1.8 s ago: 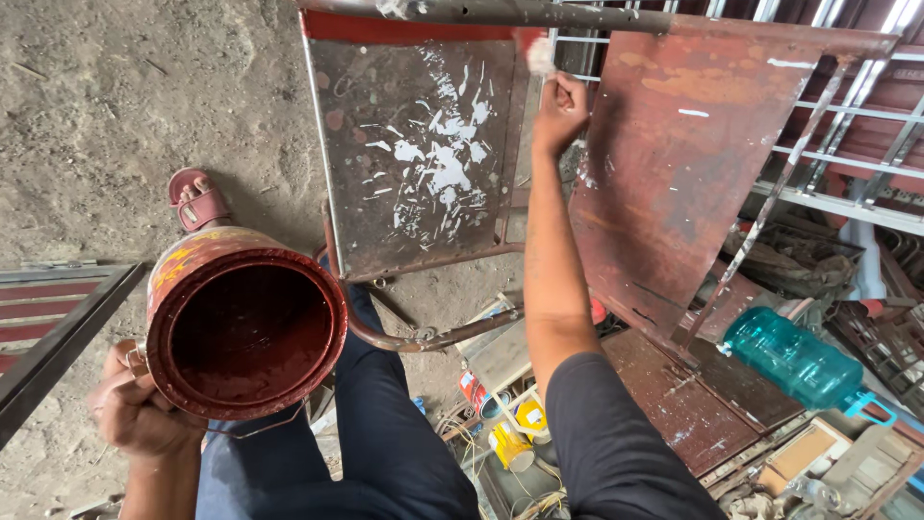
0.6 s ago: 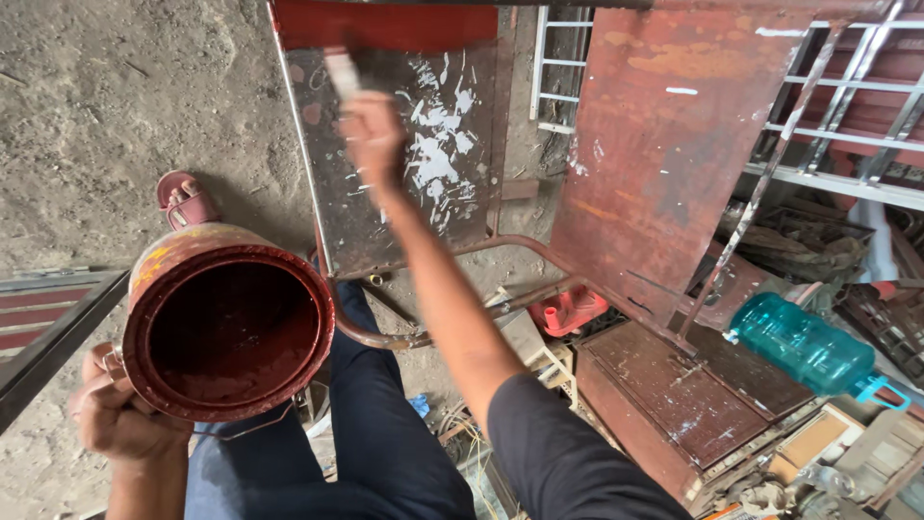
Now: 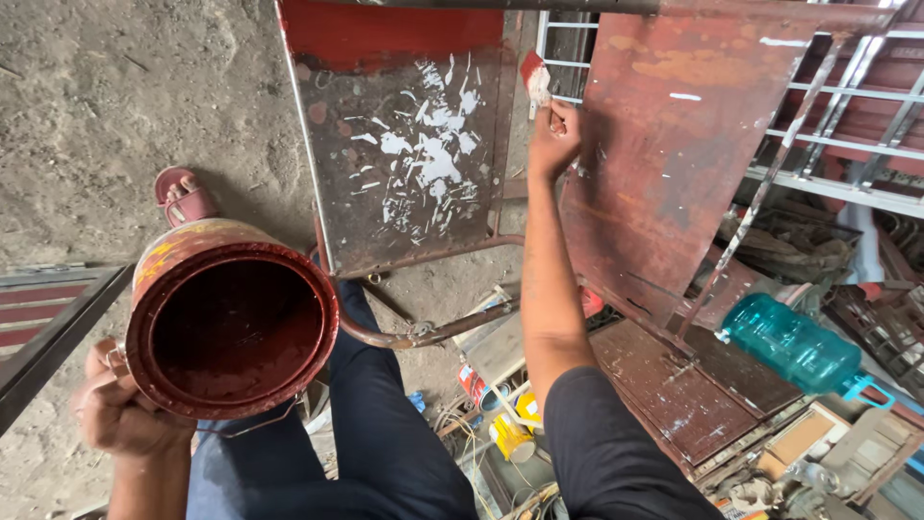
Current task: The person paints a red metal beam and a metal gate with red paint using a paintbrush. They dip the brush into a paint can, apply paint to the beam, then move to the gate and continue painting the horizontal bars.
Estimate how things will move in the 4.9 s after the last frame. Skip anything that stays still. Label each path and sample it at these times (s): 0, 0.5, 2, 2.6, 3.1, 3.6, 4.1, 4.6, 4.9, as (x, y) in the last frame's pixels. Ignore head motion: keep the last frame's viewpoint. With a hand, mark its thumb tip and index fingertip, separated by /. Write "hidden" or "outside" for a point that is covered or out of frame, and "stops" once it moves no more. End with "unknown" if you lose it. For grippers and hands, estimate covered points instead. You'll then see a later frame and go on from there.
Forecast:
open can of red paint: (231, 318) (227, 310) (223, 203) (215, 207) (184, 210) (183, 241) (191, 255) (196, 260) (197, 259)
paintbrush with white handle: (539, 87) (303, 95) (362, 218) (358, 226) (425, 172) (365, 136) (372, 45) (373, 192) (353, 47)
left hand: (132, 375)/(127, 402) (126, 368)/(125, 375) (177, 254)/(182, 261) (160, 259)/(170, 266) (99, 273)/(110, 290) (96, 303)/(99, 319) (109, 311)/(118, 330) (114, 316)/(124, 333) (119, 316)/(118, 331)
right hand: (535, 106)/(539, 98) (317, 135)/(325, 132) (395, 231)/(408, 232) (413, 267)/(425, 264) (459, 193)/(470, 196) (393, 151)/(398, 144) (393, 51)/(412, 60) (400, 186)/(403, 182) (385, 67)/(393, 63)

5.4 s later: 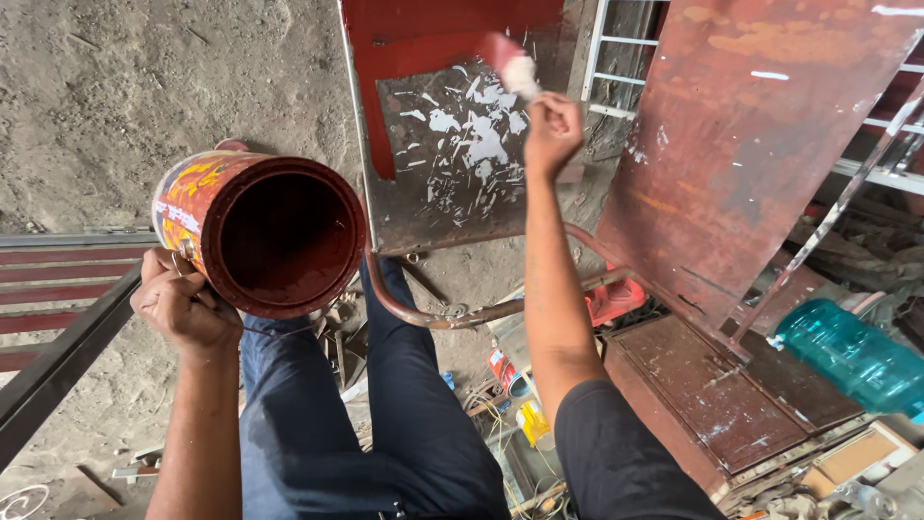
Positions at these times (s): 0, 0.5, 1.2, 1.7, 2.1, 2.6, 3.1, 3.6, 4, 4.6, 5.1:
open can of red paint: (260, 233) (258, 227) (249, 223) (264, 218) (273, 206) (275, 215) (284, 211) (295, 205) (278, 210) (299, 243) (401, 350)
paintbrush with white handle: (520, 77) (347, 82) (440, 64) (592, 68) (441, 62) (584, 62) (591, 49) (483, 89) (446, 104) (404, 117) (676, 254)
left hand: (187, 281)/(194, 301) (181, 277)/(187, 294) (165, 273)/(166, 298) (180, 265)/(185, 287) (186, 256)/(192, 275) (199, 258)/(198, 272) (204, 254)/(210, 270) (212, 247)/(216, 272) (191, 254)/(200, 274) (215, 297)/(218, 314) (286, 400)/(307, 400)
right hand: (531, 100)/(536, 99) (356, 125)/(363, 127) (438, 105)/(442, 99) (585, 96)/(589, 95) (451, 110)/(453, 109) (606, 89)/(611, 93) (609, 86)/(613, 89) (487, 120)/(490, 116) (462, 134)/(462, 134) (416, 157)/(421, 156) (701, 288)/(707, 285)

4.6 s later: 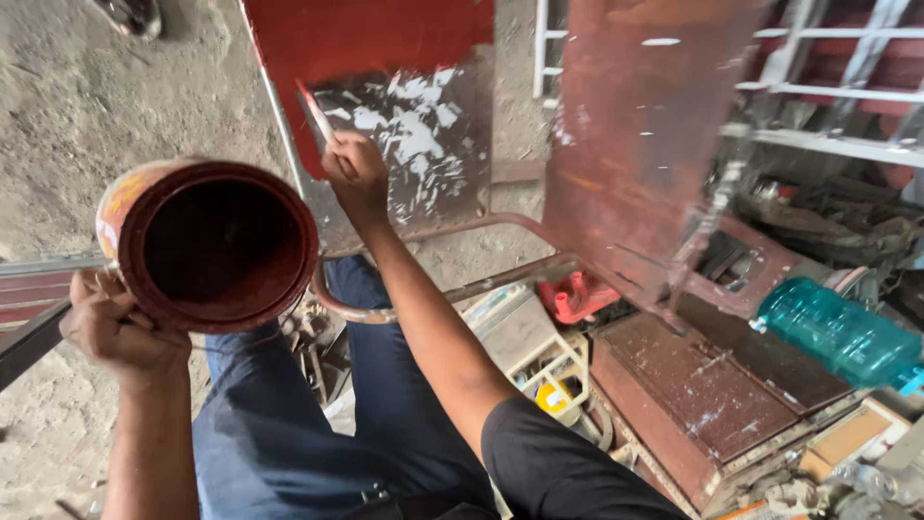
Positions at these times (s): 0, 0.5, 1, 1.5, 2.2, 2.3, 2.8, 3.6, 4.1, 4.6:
open can of red paint: (209, 244) (305, 340) (386, 405) (490, 446) (517, 459) (516, 453) (554, 424) (543, 417) (522, 422) (441, 444)
paintbrush with white handle: (319, 117) (590, 228) (628, 414) (543, 508) (666, 483) (697, 485) (788, 478) (763, 491) (708, 519) (775, 414)
left hand: (117, 300)/(121, 317) (179, 395)/(205, 395) (320, 425)/(321, 430) (440, 495)/(439, 494) (456, 502)/(468, 504) (454, 495)/(469, 496) (482, 469)/(496, 473) (467, 463)/(474, 462) (444, 477)/(454, 467) outside/(379, 519)
right hand: (338, 156)/(342, 155) (620, 261)/(627, 258) (716, 440)/(730, 430) (570, 491)/(567, 499) (692, 475)/(702, 470) (730, 477)/(744, 471) (858, 467)/(874, 465) (821, 470)/(838, 497) (758, 492)/(776, 509) (831, 402)/(847, 409)

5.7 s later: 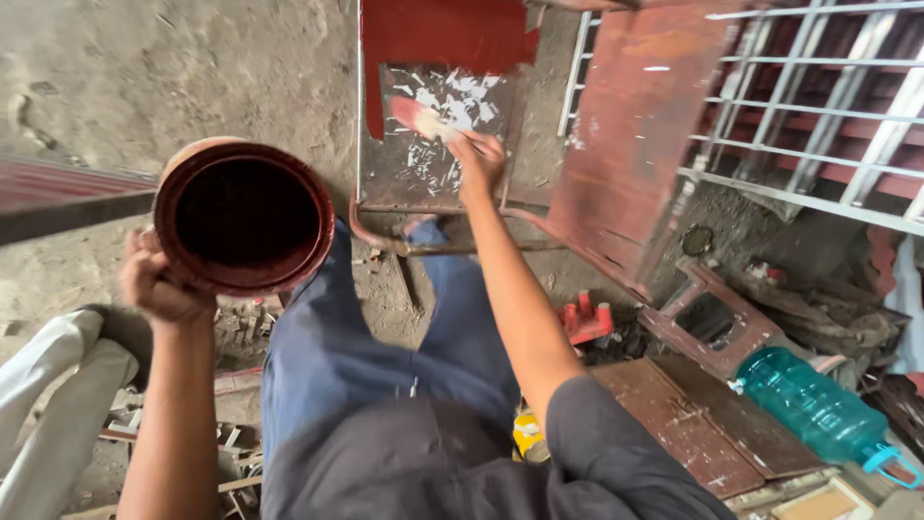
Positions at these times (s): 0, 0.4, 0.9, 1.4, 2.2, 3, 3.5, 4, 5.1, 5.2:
open can of red paint: (243, 217) (271, 191) (284, 202) (282, 199) (302, 201) (303, 189) (307, 187) (300, 198) (265, 207) (264, 202)
paintbrush with white handle: (430, 124) (404, 52) (392, 73) (397, 112) (452, 94) (540, 90) (383, 154) hidden (372, 131) (373, 177)
left hand: (158, 258)/(151, 267) (207, 229)/(202, 231) (225, 234)/(225, 239) (224, 232)/(223, 232) (242, 227)/(242, 230) (244, 214)/(243, 220) (246, 215)/(246, 218) (239, 229)/(239, 229) (203, 242)/(199, 242) (202, 239)/(199, 241)
right hand: (458, 136)/(466, 134) (418, 57)/(429, 59) (412, 88)/(419, 81) (423, 118)/(428, 108) (452, 119)/(455, 115) (545, 106)/(548, 109) (388, 184)/(386, 179) (407, 49)/(416, 59) (383, 139)/(385, 147) (381, 197)/(379, 198)

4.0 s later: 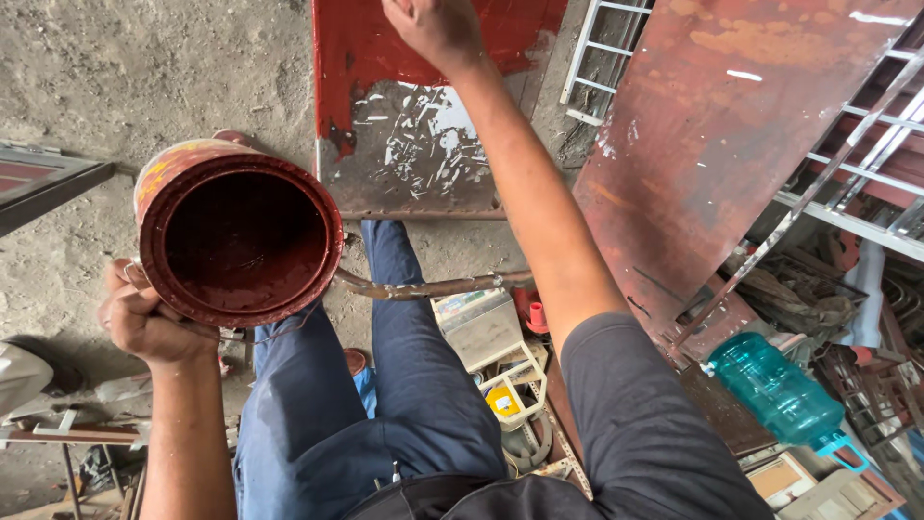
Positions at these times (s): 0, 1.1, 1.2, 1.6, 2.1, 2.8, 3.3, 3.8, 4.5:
open can of red paint: (238, 233) (186, 248) (182, 242) (204, 199) (234, 161) (245, 148) (252, 151) (205, 158) (194, 180)
paintbrush with white handle: hidden (339, 120) (343, 184) (368, 199) (271, 170) (425, 174) (398, 201) (460, 106) (359, 203)
left hand: (146, 291)/(146, 291) (89, 311)/(83, 312) (87, 309)/(82, 312) (126, 253)/(127, 265) (183, 216)/(191, 225) (204, 202)/(210, 208) (182, 201)/(179, 220) (127, 216)/(126, 227) (108, 238)/(108, 252)
right hand: (390, 1)/(403, 17) (355, 133)/(358, 143) (353, 210)/(351, 211) (383, 239)/(395, 236) (294, 189)/(276, 188) (462, 189)/(482, 196) (446, 240)/(456, 245) (477, 134)/(484, 130) (371, 231)/(367, 230)

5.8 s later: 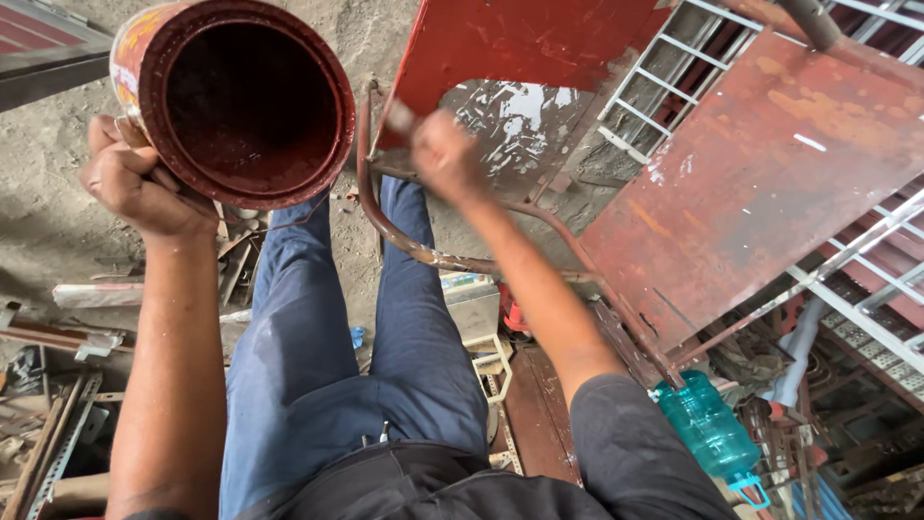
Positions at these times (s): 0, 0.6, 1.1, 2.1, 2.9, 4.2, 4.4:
open can of red paint: (235, 101) (221, 105) (250, 105) (312, 110) (297, 103) (342, 95) (348, 100)
paintbrush with white handle: (401, 118) (413, 124) (428, 148) (412, 169) (471, 168) (520, 135) (540, 141)
left hand: (139, 151)/(129, 167) (124, 154)/(128, 170) (150, 150)/(149, 170) (216, 152)/(211, 162) (206, 147)/(212, 169) (280, 133)/(286, 146) (281, 134)/(289, 146)
right hand: (423, 140)/(428, 146) (439, 135)/(443, 132) (456, 165)/(459, 162) (424, 201)/(423, 199) (481, 186)/(478, 181) (566, 163)/(584, 171) (580, 175)/(598, 180)

